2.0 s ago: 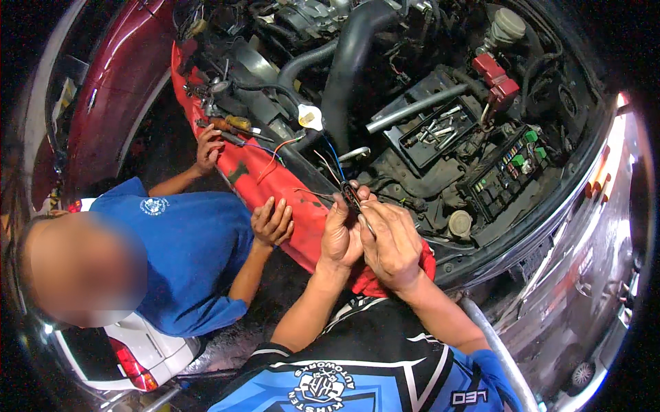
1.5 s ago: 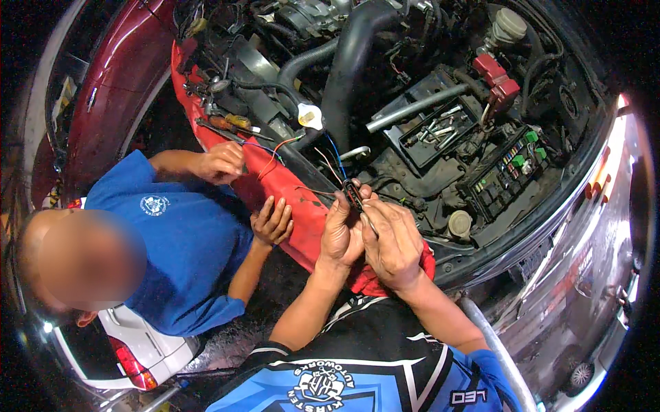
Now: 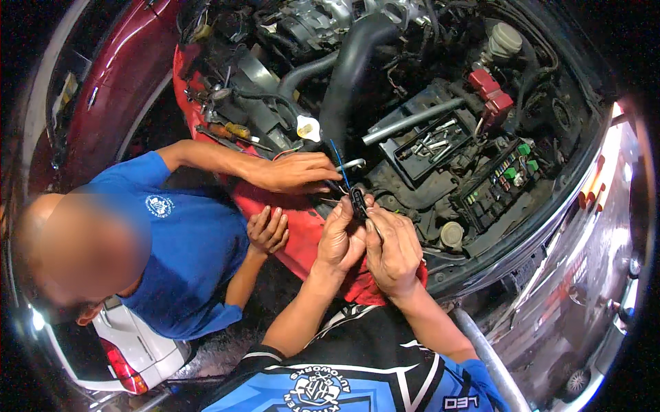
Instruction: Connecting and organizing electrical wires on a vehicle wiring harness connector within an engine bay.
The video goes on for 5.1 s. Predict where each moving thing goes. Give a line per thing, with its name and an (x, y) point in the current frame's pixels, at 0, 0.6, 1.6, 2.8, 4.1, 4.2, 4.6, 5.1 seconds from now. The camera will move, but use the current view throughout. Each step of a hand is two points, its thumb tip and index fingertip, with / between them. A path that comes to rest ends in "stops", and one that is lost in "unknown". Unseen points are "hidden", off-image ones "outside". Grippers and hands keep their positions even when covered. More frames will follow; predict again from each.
black wiring connector with short wires: (358, 203) (357, 203) (386, 230) (374, 261) (350, 223) stops
thin metal pick tool: (372, 226) (373, 227) (413, 232) (398, 273) (396, 223) (390, 224) (388, 222) (394, 224)
left hand: (341, 195)/(361, 191) (339, 195)/(360, 190) (372, 229)/(376, 209) (356, 243)/(373, 239) (335, 212)/(358, 210) stops
right hand: (371, 221)/(372, 210) (370, 222)/(372, 210) (410, 232)/(407, 216) (393, 267)/(396, 249) (394, 223)/(387, 214) (389, 221)/(384, 211) (386, 222)/(383, 210) (396, 235)/(385, 207)

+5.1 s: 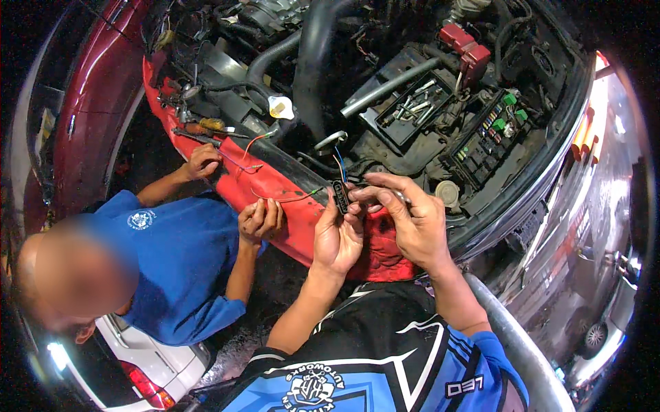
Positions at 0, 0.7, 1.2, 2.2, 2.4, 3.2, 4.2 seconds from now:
thin metal pick tool: (383, 191) (372, 190) (368, 198) (363, 198) (364, 198) (363, 205) (365, 198)
right hand: (387, 203)/(369, 175) (368, 189)/(362, 181) (361, 199)/(358, 188) (353, 197)/(352, 188) (354, 198)/(353, 188) (356, 202)/(354, 191) (355, 195)/(356, 188)

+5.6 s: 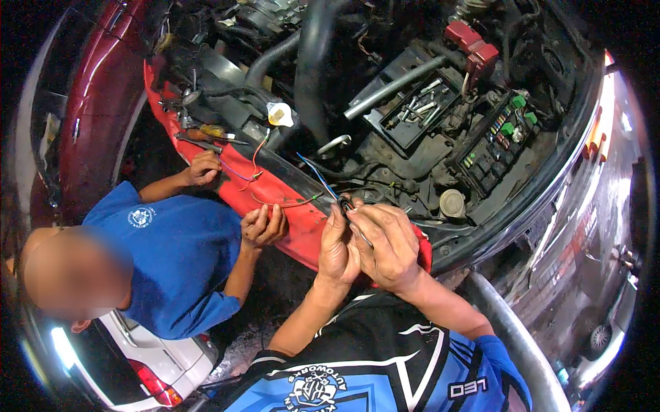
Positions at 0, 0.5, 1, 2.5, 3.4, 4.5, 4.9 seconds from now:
black wiring connector with short wires: (345, 207) (347, 208) (343, 210) (343, 210) (343, 209) (386, 214) (379, 208)
thin metal pick tool: (359, 230) (365, 229) (366, 217) (364, 214) (365, 216) (395, 179) (397, 179)
left hand: (332, 205)/(349, 196) (333, 206)/(349, 192) (332, 206)/(348, 191) (331, 204)/(348, 191) (329, 203)/(347, 189) (376, 202)/(368, 192) (366, 200)/(365, 190)
right hand: (355, 225)/(354, 210) (359, 223)/(359, 212) (356, 213)/(357, 203) (354, 211)/(353, 201) (355, 212)/(357, 201) (381, 178)/(387, 177) (387, 177)/(390, 175)

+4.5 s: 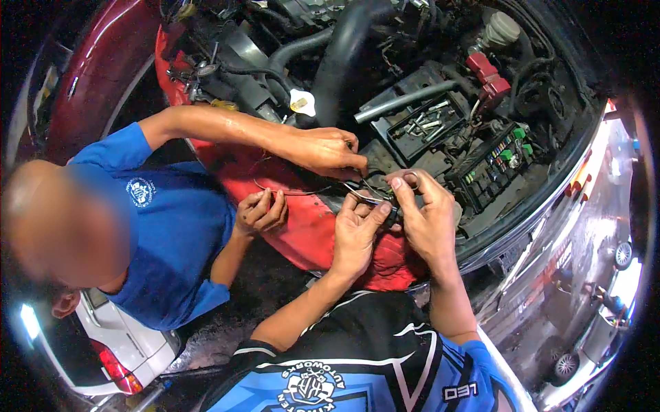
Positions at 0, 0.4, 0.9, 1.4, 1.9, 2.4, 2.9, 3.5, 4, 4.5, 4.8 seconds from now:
black wiring connector with short wires: (391, 215) (385, 209) (352, 198) (340, 201) (340, 201) (344, 200) (340, 193) (341, 200) (340, 195) (348, 199) (361, 201)
thin metal pick tool: (406, 183) (408, 184) (386, 205) (371, 208) (368, 206) (372, 198) (361, 205) (369, 206) (364, 209) (371, 214) (382, 214)
left hand: (384, 203)/(376, 193) (374, 199)/(373, 191) (337, 188)/(355, 183) (329, 193)/(347, 184) (329, 194)/(347, 185) (333, 193)/(349, 184) (332, 193)/(350, 187) (330, 195)/(346, 187) (331, 196)/(347, 188) (336, 197)/(353, 187) (344, 195)/(358, 184)
right hand: (394, 180)/(398, 180) (400, 179)/(401, 179) (379, 200)/(379, 193) (363, 202)/(365, 193) (359, 201)/(361, 191) (365, 197)/(366, 189) (359, 206)/(363, 187) (362, 203)/(366, 190) (360, 204)/(364, 190) (366, 209)/(370, 198) (372, 207)/(374, 196)

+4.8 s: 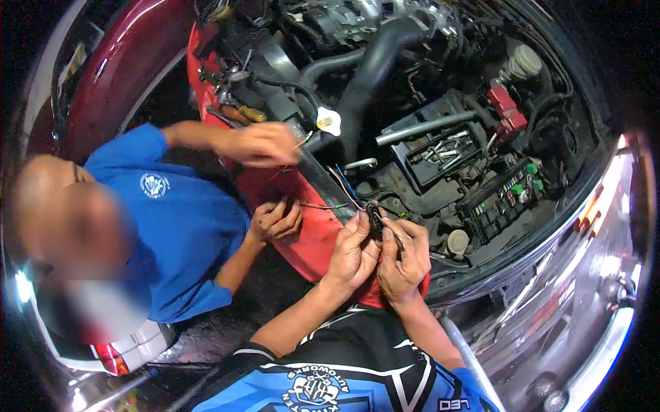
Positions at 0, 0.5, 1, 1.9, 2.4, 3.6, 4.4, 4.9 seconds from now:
black wiring connector with short wires: (374, 221) (379, 220) (370, 221) (363, 217) (364, 218) (360, 214) stops
thin metal pick tool: (393, 236) (397, 234) (388, 235) (379, 235) (401, 226) (387, 233) (381, 232) (379, 234)
left hand: (359, 214)/(373, 205) (363, 212)/(377, 204) (359, 212)/(370, 204) (350, 211)/(352, 190) (348, 210)/(352, 185) (349, 209)/(366, 197) stops
right hand: (385, 228)/(387, 218) (392, 227)/(392, 217) (381, 228)/(384, 219) (375, 225)/(376, 214) (397, 223)/(396, 216) (380, 226)/(382, 217) (375, 224)/(378, 215) (373, 227)/(376, 215)

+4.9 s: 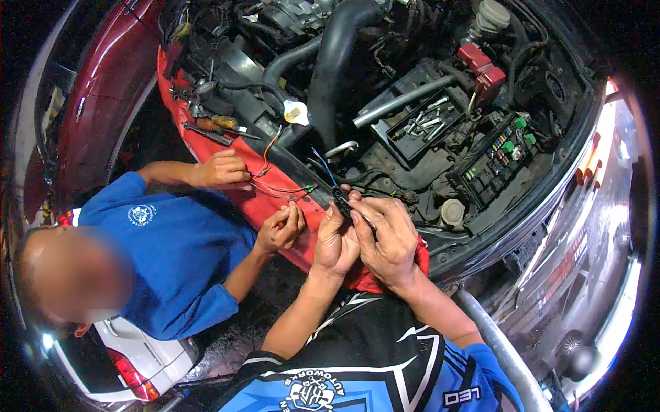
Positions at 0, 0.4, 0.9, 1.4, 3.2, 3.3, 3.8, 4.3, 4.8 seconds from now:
black wiring connector with short wires: (341, 203) (339, 203) (340, 202) (358, 201) (369, 199) (368, 198) (372, 195) (365, 197) (364, 196)
thin metal pick tool: (363, 218) (354, 224) (356, 224) (374, 219) (389, 216) (387, 215) (388, 211) (383, 209) (383, 210)
left hand: (331, 201)/(345, 187) (332, 203)/(346, 189) (334, 204)/(345, 189) (346, 206)/(350, 182) (352, 200)/(358, 180) (351, 200)/(356, 180) (351, 195)/(354, 176) (354, 198)/(355, 192) (353, 199)/(354, 188)
right hand: (356, 212)/(355, 199) (354, 218)/(354, 202) (355, 217)/(354, 202) (367, 212)/(366, 198) (379, 206)/(377, 196) stops

